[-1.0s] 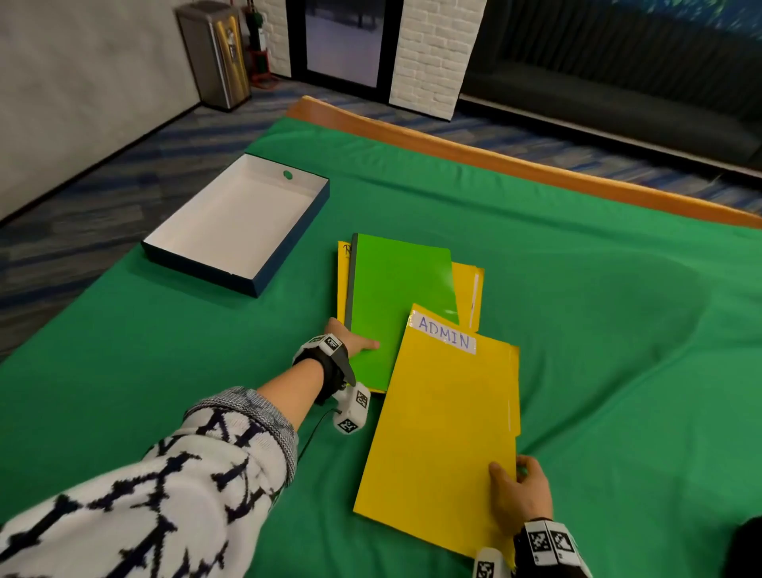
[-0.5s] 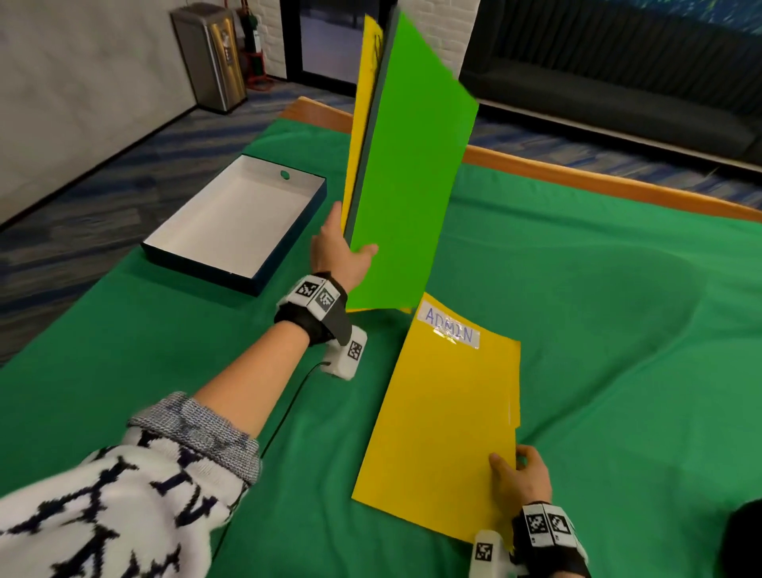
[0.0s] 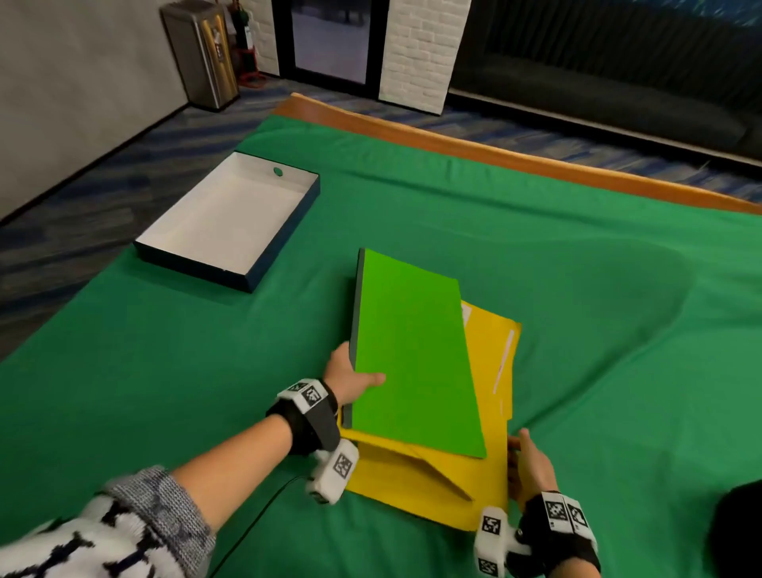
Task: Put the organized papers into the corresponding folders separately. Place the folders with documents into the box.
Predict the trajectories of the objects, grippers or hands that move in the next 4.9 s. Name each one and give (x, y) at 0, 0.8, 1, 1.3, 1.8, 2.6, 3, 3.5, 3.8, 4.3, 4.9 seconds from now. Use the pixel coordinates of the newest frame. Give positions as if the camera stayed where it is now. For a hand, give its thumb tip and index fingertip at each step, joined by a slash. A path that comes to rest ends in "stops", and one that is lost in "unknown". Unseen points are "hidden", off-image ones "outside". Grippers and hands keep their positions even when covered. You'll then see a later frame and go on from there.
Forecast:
green folder with dark spine: (414, 352) (433, 394) (425, 379) (458, 326) (409, 350) (268, 282) (190, 209) (228, 130) (235, 116) (233, 172) (228, 114)
yellow folder labeled ADMIN: (458, 459) (514, 346) (516, 324) (592, 325) (438, 372) (232, 435) (142, 313) (177, 233) (282, 101) (274, 158) (200, 245)
yellow folder with handwritten tab: (411, 455) (360, 326) (337, 301) hidden hidden (152, 196) hidden hidden hidden hidden (134, 91)
left hand: (389, 373)/(350, 342) (391, 413)/(349, 358) (389, 335)/(331, 321) (404, 306)/(378, 288) (353, 335)/(330, 300) (221, 343)/(182, 312) (130, 229)/(110, 204) (150, 206)/(136, 167) (160, 189)/(152, 157) (168, 225)/(164, 194) (159, 154)/(134, 133)
right hand: (515, 430)/(497, 448) (467, 428)/(487, 397) (465, 425)/(472, 388) (467, 379)/(471, 368) (424, 401)/(442, 367) (294, 353)/(321, 341) (232, 279)/(248, 276) (244, 220)/(262, 200) (245, 213)/(267, 195) (252, 236)/(270, 225) (244, 182)/(251, 174)

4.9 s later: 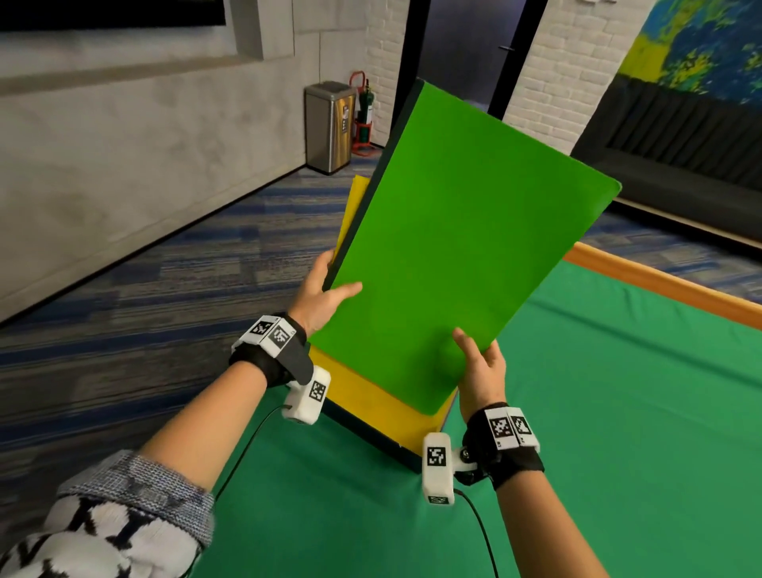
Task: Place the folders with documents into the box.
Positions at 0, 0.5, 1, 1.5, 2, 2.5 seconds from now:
green folder with dark spine: (452, 250) (420, 299) (429, 324) (422, 363) (423, 372) (422, 371)
yellow folder labeled ADMIN: (381, 405) (506, 303) (506, 325) (388, 466) hidden hidden
left hand: (359, 284)/(330, 251) (349, 351)/(328, 297) (343, 380)/(331, 326) (360, 366)/(342, 334) (357, 403)/(354, 343) (373, 432)/(381, 385)
right hand: (452, 334)/(460, 322) (459, 347)/(473, 334) (440, 370)/(471, 361) (454, 381)/(459, 402) (436, 412)/(452, 411) (431, 472)/(437, 409)

